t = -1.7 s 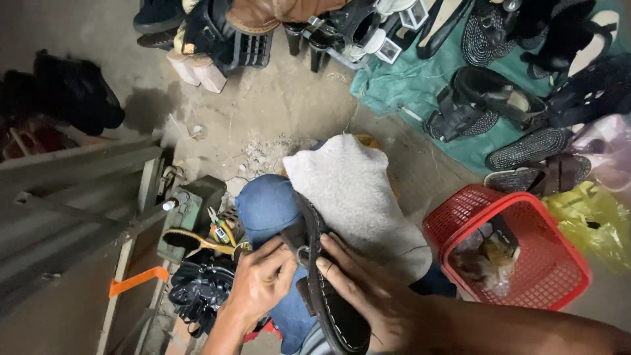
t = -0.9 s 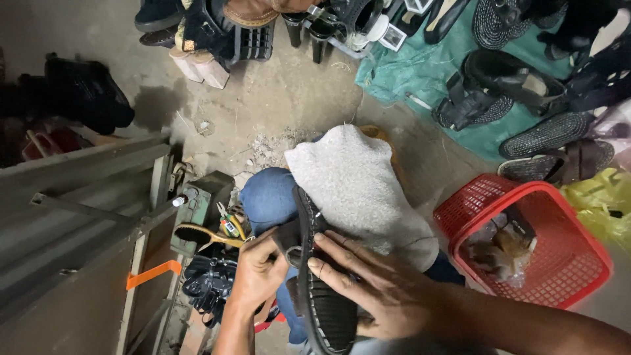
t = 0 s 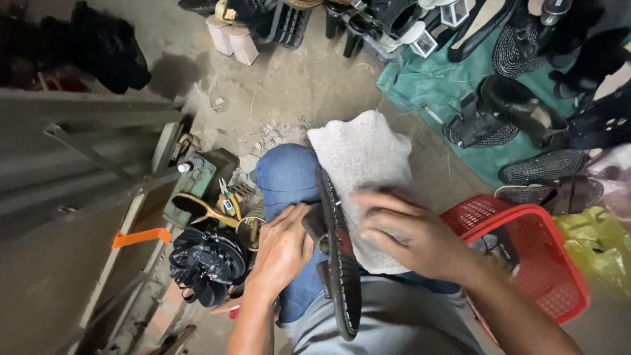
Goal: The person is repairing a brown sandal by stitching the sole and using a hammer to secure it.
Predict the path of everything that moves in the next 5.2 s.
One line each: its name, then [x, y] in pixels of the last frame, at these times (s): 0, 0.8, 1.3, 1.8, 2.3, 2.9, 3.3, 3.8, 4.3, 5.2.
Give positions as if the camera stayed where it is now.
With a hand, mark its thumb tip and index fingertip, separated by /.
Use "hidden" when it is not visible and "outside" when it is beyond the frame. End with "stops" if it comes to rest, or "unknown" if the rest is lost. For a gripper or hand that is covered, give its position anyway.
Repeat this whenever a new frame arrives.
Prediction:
brown leather sandal: [337, 251] [341, 243] [340, 250] [323, 249] [376, 213] [394, 200] [399, 202] [367, 216] [384, 200] [388, 197]
stitching awl: hidden [319, 212] [297, 228] [281, 259] [339, 225] [324, 212] [322, 204] [304, 235] [321, 187] hidden
dark stitching thread: [369, 179] [347, 200] [314, 195] [285, 190] [285, 190] hidden hidden hidden hidden hidden
left hand: [312, 223]/[317, 220] [320, 218]/[318, 222] [316, 231]/[294, 236] [300, 266]/[286, 268] [357, 233]/[334, 239] [345, 207]/[340, 201] [345, 203]/[340, 201] [325, 225]/[324, 213] [313, 190]/[311, 151] [321, 239]/[317, 251]
right hand: [370, 232]/[364, 230] [369, 209]/[355, 205] [365, 219]/[349, 214] [367, 252]/[353, 243] [402, 260]/[405, 248] [432, 227]/[424, 224] [439, 226]/[429, 229] [393, 249]/[391, 232] [417, 221]/[416, 225] [427, 224]/[420, 224]

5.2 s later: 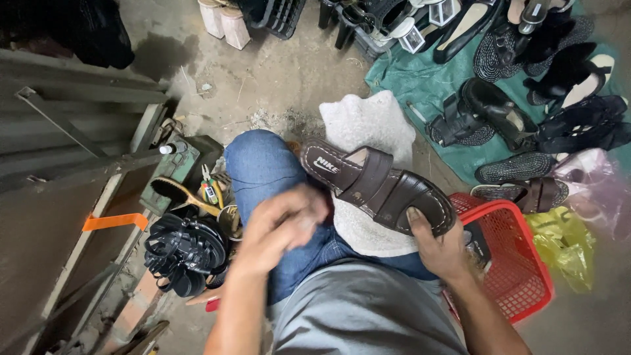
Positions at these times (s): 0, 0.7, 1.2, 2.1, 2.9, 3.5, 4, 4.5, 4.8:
brown leather sandal: [378, 188] [387, 183] [378, 215] [345, 226] [352, 224] [361, 223] [364, 214] [392, 180] [397, 177]
stitching awl: hidden [113, 299] [323, 203] [301, 211] [309, 220] [315, 223] [319, 215] [312, 208] [316, 193]
dark stitching thread: hidden [303, 195] [321, 196] [378, 198] [261, 225] stops
left hand: [312, 220]/[307, 232] [133, 297]/[115, 283] [323, 209]/[325, 195] [309, 211]/[308, 204] [317, 224]/[323, 203] [323, 222]/[326, 205] [326, 214]/[327, 198] [323, 210]/[321, 192] [316, 224]/[311, 192]
right hand: [414, 216]/[407, 216] [426, 214]/[422, 206] [408, 262]/[407, 249] [474, 179]/[479, 200] [377, 215]/[374, 217] [414, 310]/[405, 225] [425, 277]/[417, 261] [426, 198]/[430, 192] [438, 190]/[435, 171]

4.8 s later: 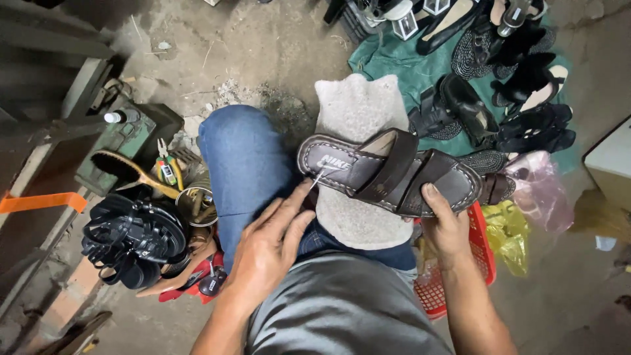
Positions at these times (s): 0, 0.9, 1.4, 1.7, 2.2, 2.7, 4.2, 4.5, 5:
brown leather sandal: [389, 175] [389, 180] [365, 204] [344, 217] [336, 222] [316, 223] [314, 232] [278, 234] [315, 233]
stitching awl: [313, 184] [335, 187] hidden hidden hidden hidden hidden [234, 208] [271, 214]
dark stitching thread: [237, 214] [237, 214] hidden hidden hidden [344, 169] hidden hidden [345, 224]
left hand: [309, 217]/[307, 182] [337, 203]/[346, 177] [306, 202]/[324, 181] [296, 209]/[315, 186] [300, 203]/[305, 197] [289, 194]/[287, 194] [306, 197]/[281, 208] [256, 214]/[226, 223] [307, 228]/[270, 227]
right hand: [429, 193]/[427, 173] [424, 200]/[424, 185] [375, 240]/[370, 201] [352, 257]/[357, 204] [344, 285]/[352, 212] [378, 173]/[386, 150] [354, 197]/[340, 198] [349, 200]/[333, 190] [405, 282]/[392, 281]

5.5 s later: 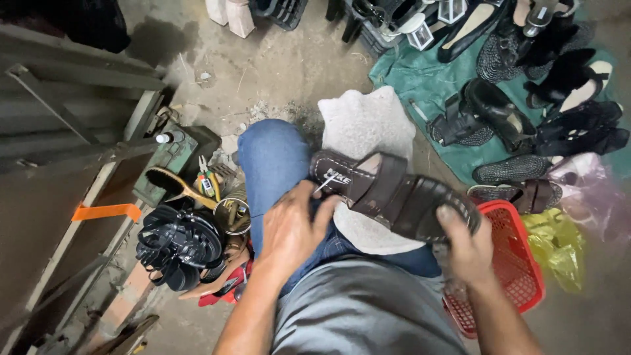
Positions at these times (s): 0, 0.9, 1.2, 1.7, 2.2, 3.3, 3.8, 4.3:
stitching awl: [319, 189] [323, 198] [328, 199] [333, 206] [337, 204] [356, 194] [252, 260] [282, 250]
dark stitching thread: hidden hidden hidden hidden hidden [271, 209] [321, 195] [309, 195]
left hand: [339, 202]/[316, 201] [332, 204]/[333, 215] [352, 199]/[347, 186] [352, 198]/[360, 193] [363, 203]/[367, 198] [362, 180]/[363, 180] [266, 268]/[253, 266] [65, 309]/[50, 293]
right hand: [442, 210]/[435, 197] [452, 206]/[442, 224] [449, 208]/[438, 214] [447, 218]/[436, 211] [448, 220]/[435, 212] [445, 218]/[434, 210] [450, 225]/[445, 204] [448, 223]/[442, 201]

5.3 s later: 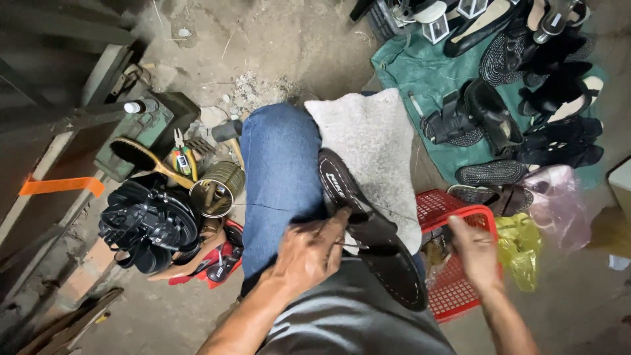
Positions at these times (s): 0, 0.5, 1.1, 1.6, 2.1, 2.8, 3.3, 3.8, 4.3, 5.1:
brown leather sandal: [371, 229] [391, 212] [408, 208] [409, 209] [406, 214] [373, 238] [359, 253] [354, 249] [365, 242] [361, 243]
stitching awl: [337, 244] hidden hidden hidden hidden hidden hidden hidden hidden [287, 223]
dark stitching thread: [396, 214] [268, 205] [268, 205] [268, 205] [268, 205] hidden hidden hidden hidden hidden
left hand: [332, 234]/[344, 206] [341, 229]/[346, 198] [360, 242]/[370, 215] [370, 232]/[380, 206] [351, 233]/[369, 203] [332, 230]/[341, 214] [329, 231]/[333, 224] [331, 230]/[335, 218] [358, 217]/[336, 231] [304, 225]/[274, 228]
right hand: [458, 221]/[465, 252] [432, 259]/[427, 244] [453, 234]/[456, 219] [452, 236]/[454, 218] [437, 250]/[433, 242] [392, 282]/[393, 230] [432, 262]/[446, 243] [391, 249]/[391, 242] [382, 222]/[367, 204] [381, 225]/[346, 204]

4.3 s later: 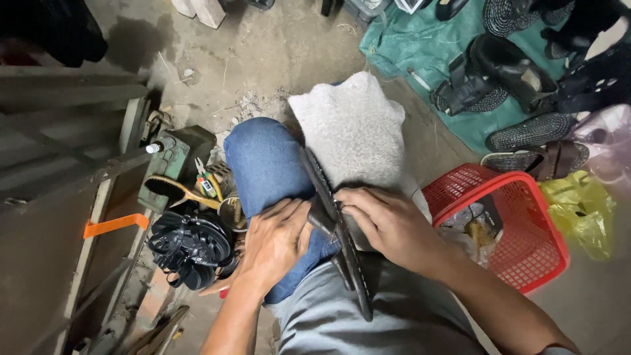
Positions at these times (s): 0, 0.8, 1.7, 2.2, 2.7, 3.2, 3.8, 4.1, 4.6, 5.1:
brown leather sandal: [337, 233] [334, 235] [300, 255] [307, 237] [312, 232] [313, 227] [337, 219] [333, 218] [339, 219] [331, 218]
stitching awl: hidden [276, 229] [269, 228] [280, 218] [267, 222] [283, 235] [306, 227] [289, 253] [102, 325] [298, 239]
dark stitching thread: hidden hidden hidden hidden hidden [239, 229] [277, 225] [287, 224] [298, 223] [390, 191]
left hand: [322, 211]/[308, 228] [291, 227]/[267, 236] [262, 223]/[267, 246] [267, 212]/[275, 237] [298, 215]/[280, 194] [305, 232]/[307, 235] [301, 223]/[299, 200] [304, 251]/[308, 243] [116, 315]/[111, 343] [295, 238]/[280, 209]
right hand: [352, 209]/[333, 194] [352, 212]/[311, 200] [274, 208]/[273, 210] [308, 208]/[296, 194] [305, 192]/[304, 199] [344, 218]/[335, 170] [398, 258]/[387, 223] [396, 257]/[385, 222] [415, 235]/[392, 217] [469, 218]/[453, 220]

